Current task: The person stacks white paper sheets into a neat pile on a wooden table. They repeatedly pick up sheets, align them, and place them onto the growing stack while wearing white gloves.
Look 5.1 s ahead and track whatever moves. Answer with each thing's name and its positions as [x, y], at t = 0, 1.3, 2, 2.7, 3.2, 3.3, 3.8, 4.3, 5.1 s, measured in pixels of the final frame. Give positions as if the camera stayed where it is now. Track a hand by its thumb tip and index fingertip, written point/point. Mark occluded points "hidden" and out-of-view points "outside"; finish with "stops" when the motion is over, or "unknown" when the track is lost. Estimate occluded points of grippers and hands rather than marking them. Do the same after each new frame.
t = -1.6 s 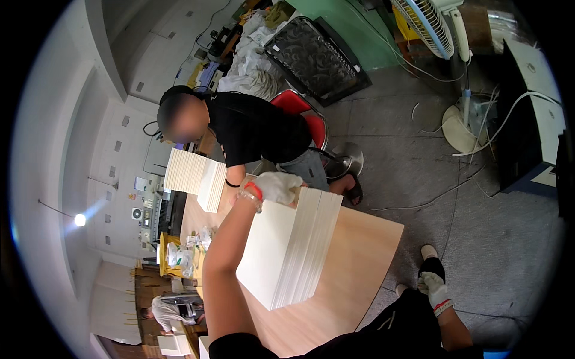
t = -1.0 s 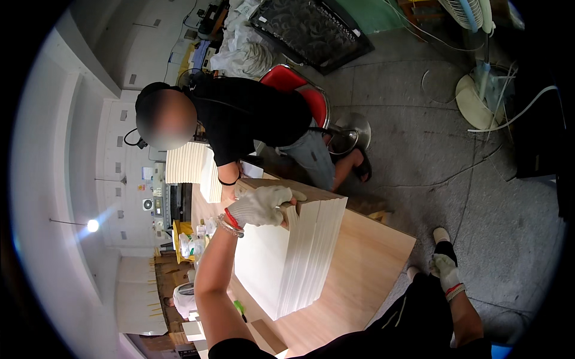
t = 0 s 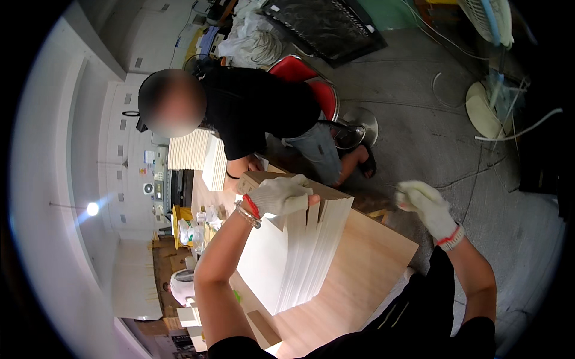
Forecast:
bundle of white paper sheets with brown label: [270, 247] [295, 292] [306, 330] [324, 344] [318, 351] [319, 348] [314, 349] [309, 338] [236, 355]
left hand: [317, 198]/[304, 203] [269, 303]/[275, 295] [310, 355]/[300, 343] outside/[296, 352] outside/[310, 355] outside/[310, 353] outside/[307, 353] outside/[303, 352] outside
right hand: [410, 192]/[399, 187] [332, 294]/[336, 261] [334, 321]/[322, 312] [350, 314]/[335, 295] [338, 345]/[300, 322] [337, 346]/[306, 318] [327, 346]/[305, 322] [328, 331]/[311, 309] [229, 327]/[232, 321]

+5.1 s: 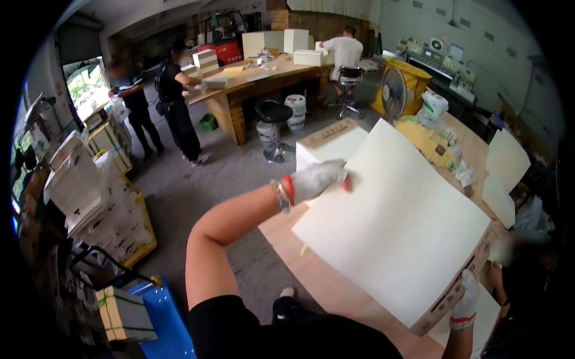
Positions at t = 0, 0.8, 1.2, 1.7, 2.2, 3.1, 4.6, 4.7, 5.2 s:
bundle of white paper sheets with brown label: [395, 224] [369, 149] [368, 154] [368, 146] [373, 152] [371, 153] [361, 147] [361, 152] [355, 145]
left hand: [347, 182]/[355, 180] [346, 119]/[348, 124] [343, 123]/[346, 130] [304, 125]/[313, 134] [303, 129]/[311, 134] [296, 117]/[314, 130] [290, 134]/[307, 136] [286, 146]/[303, 149] [300, 193]/[306, 200]
right hand: [467, 274]/[460, 264] [441, 163]/[437, 162] [438, 171]/[434, 171] [423, 173]/[419, 174] [421, 169]/[417, 171] [435, 187]/[441, 182] [422, 210]/[426, 199] [420, 211]/[423, 201] [397, 236]/[397, 233]

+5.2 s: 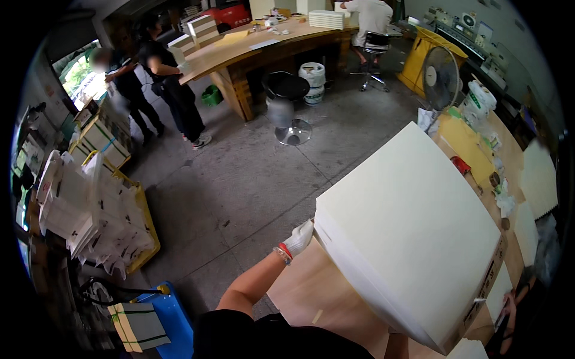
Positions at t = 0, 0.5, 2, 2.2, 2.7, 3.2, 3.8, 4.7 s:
left hand: [319, 220]/[327, 224] [310, 200]/[316, 203] [279, 157]/[281, 161] [333, 132]/[337, 139] [445, 165]/[448, 183] [431, 191]/[428, 209] [361, 166]/[358, 175] [378, 198]/[373, 207]
right hand: [425, 291]/[425, 282] [409, 282]/[406, 274] [360, 332]/[359, 322] [343, 324]/[348, 314] [339, 266]/[354, 296] [357, 279]/[372, 280] [405, 178]/[407, 182] [305, 264]/[311, 267]

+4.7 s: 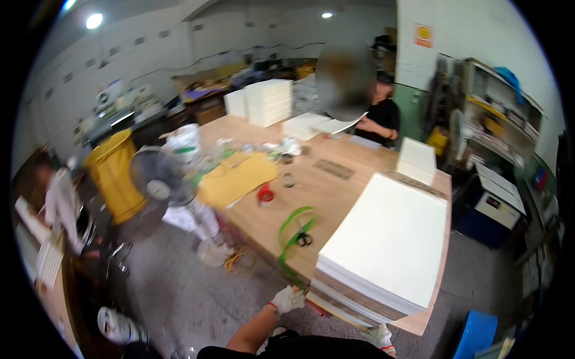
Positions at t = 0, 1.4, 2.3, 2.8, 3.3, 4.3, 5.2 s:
yellow wrapping paper sheet: [239, 180] [239, 180] hidden hidden hidden [246, 181] [228, 185]
left hand: [290, 285]/[299, 288] [315, 297]/[317, 294] [310, 229]/[308, 230] [293, 312]/[293, 311] [286, 320]/[287, 320] [257, 204]/[258, 203] [256, 220]/[255, 221]
right hand: [376, 321]/[372, 317] [368, 328]/[369, 326] [288, 262]/[306, 259] [266, 309]/[278, 315] [200, 339]/[197, 339] [228, 343]/[226, 345] [267, 239]/[269, 241]

